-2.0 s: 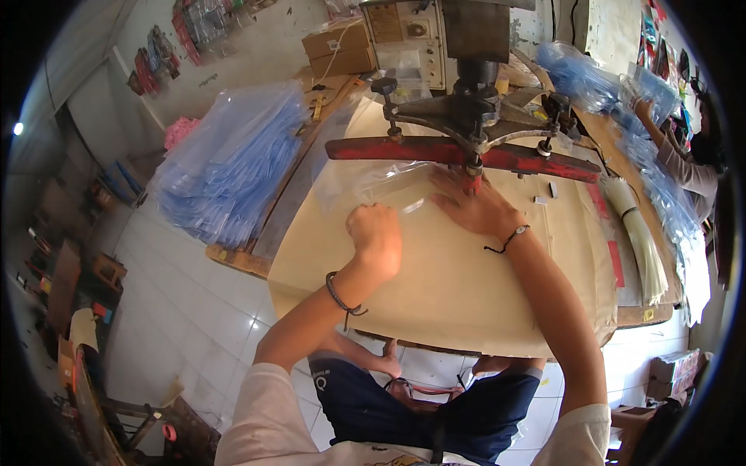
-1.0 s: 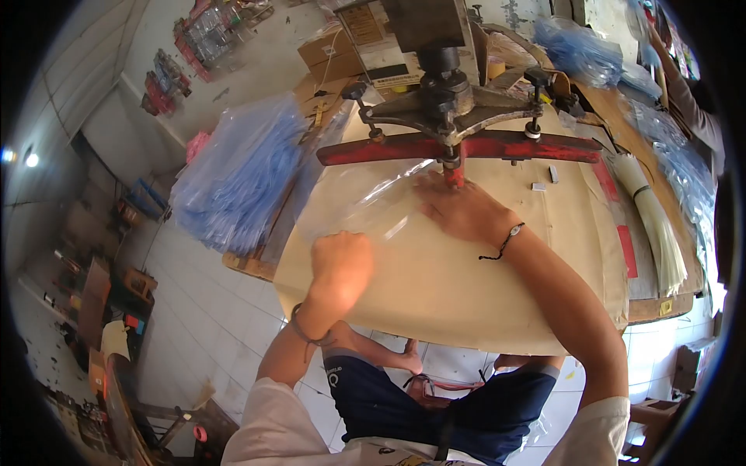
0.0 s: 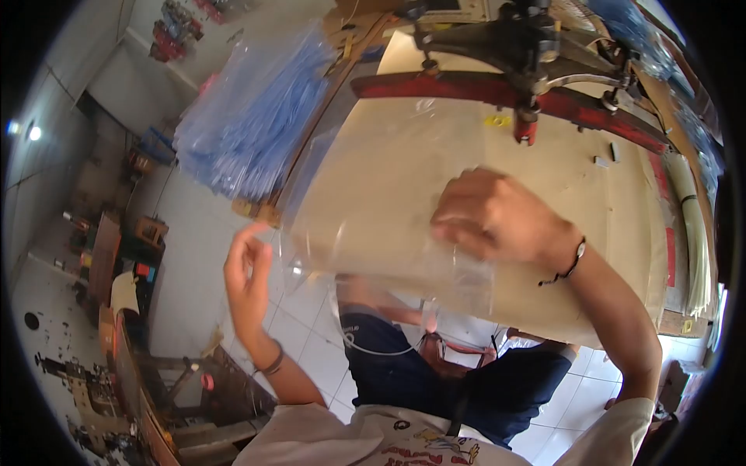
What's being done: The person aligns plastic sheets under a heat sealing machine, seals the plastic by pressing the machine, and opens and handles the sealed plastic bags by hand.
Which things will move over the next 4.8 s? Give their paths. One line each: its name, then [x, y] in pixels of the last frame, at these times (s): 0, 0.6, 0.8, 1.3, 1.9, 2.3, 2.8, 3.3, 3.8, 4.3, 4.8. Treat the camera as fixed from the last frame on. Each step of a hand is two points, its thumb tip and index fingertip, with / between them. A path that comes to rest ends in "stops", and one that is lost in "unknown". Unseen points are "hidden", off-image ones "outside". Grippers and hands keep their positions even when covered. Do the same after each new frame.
clear plastic bag with loop handles: [385, 204] [381, 227] [379, 232] [420, 240] [413, 222] [424, 220] [429, 225] [438, 226] [468, 225] [456, 228] [449, 239]
left hand: [278, 259]/[280, 243] [295, 302]/[301, 297] [282, 300]/[289, 296] [375, 320]/[374, 296] [411, 312]/[409, 294] [420, 320]/[414, 290] [438, 323]/[426, 286] [455, 329]/[449, 301] [451, 332]/[441, 289] [486, 342]/[486, 319] [483, 356]/[490, 327]
right hand: [444, 239]/[448, 233] [462, 188]/[485, 190] [512, 187]/[507, 173] [554, 257]/[561, 199] [530, 229]/[519, 203] [533, 253]/[515, 214] [542, 225]/[546, 164] [538, 240]/[544, 170] [562, 225]/[554, 173] [563, 210]/[561, 164] [553, 223]/[554, 177]

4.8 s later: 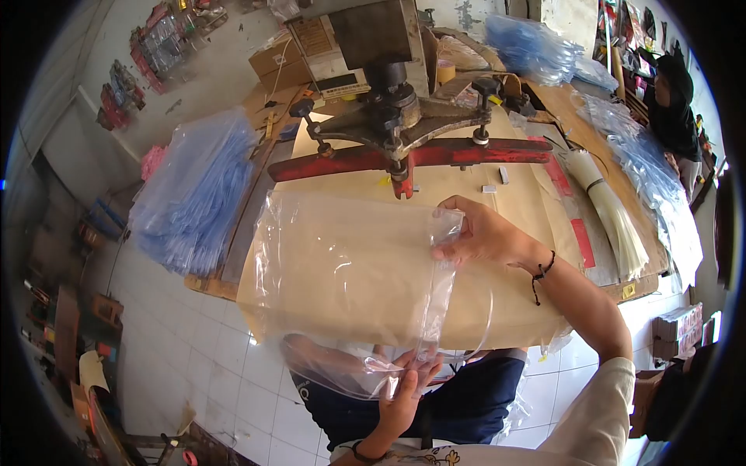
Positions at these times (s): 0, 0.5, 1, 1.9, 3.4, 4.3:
clear plastic bag with loop handles: [356, 285] [357, 282] [356, 281] [366, 297] [372, 299] [385, 295]
left hand: [413, 374]/[413, 349] [421, 371]/[429, 355] [423, 367]/[432, 355] [341, 293]/[328, 262] [268, 251]/[281, 262] [211, 351]/[235, 332]
right hand: [436, 254]/[439, 216] [438, 240]/[437, 217] [438, 258]/[431, 251] [449, 238]/[439, 193] [448, 241]/[435, 202] [484, 248]/[477, 235]

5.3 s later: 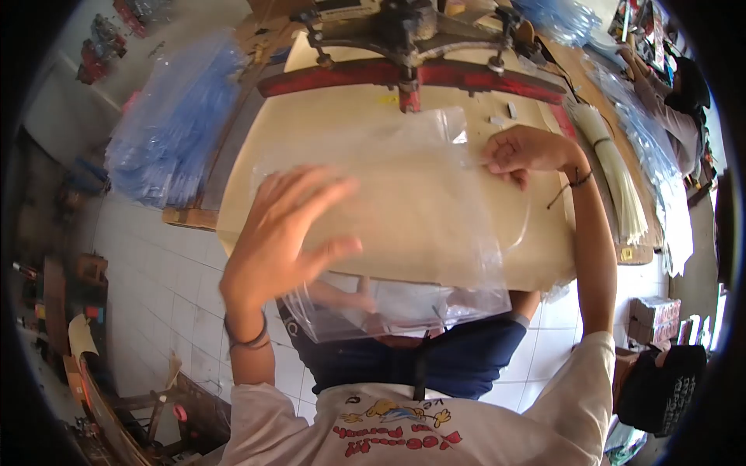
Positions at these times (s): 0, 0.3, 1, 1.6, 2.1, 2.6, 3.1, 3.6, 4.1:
clear plastic bag with loop handles: [382, 221] [389, 220] [552, 388] [511, 340] [501, 334] [495, 337] stops
left hand: [358, 248]/[349, 185] [319, 200]/[308, 162] [291, 194]/[291, 184] [280, 192]/[286, 183] [285, 191]/[291, 184] [284, 191]/[291, 184] [284, 192]/[291, 183] [283, 191]/[290, 183] [317, 251]/[299, 221]
right hand: [492, 171]/[488, 167] [488, 162]/[495, 168] [581, 388]/[585, 376] [557, 353]/[565, 349] [532, 351]/[533, 348] [528, 352]/[531, 354] [498, 385]/[499, 383] [433, 434]/[444, 422] [451, 320]/[465, 297]

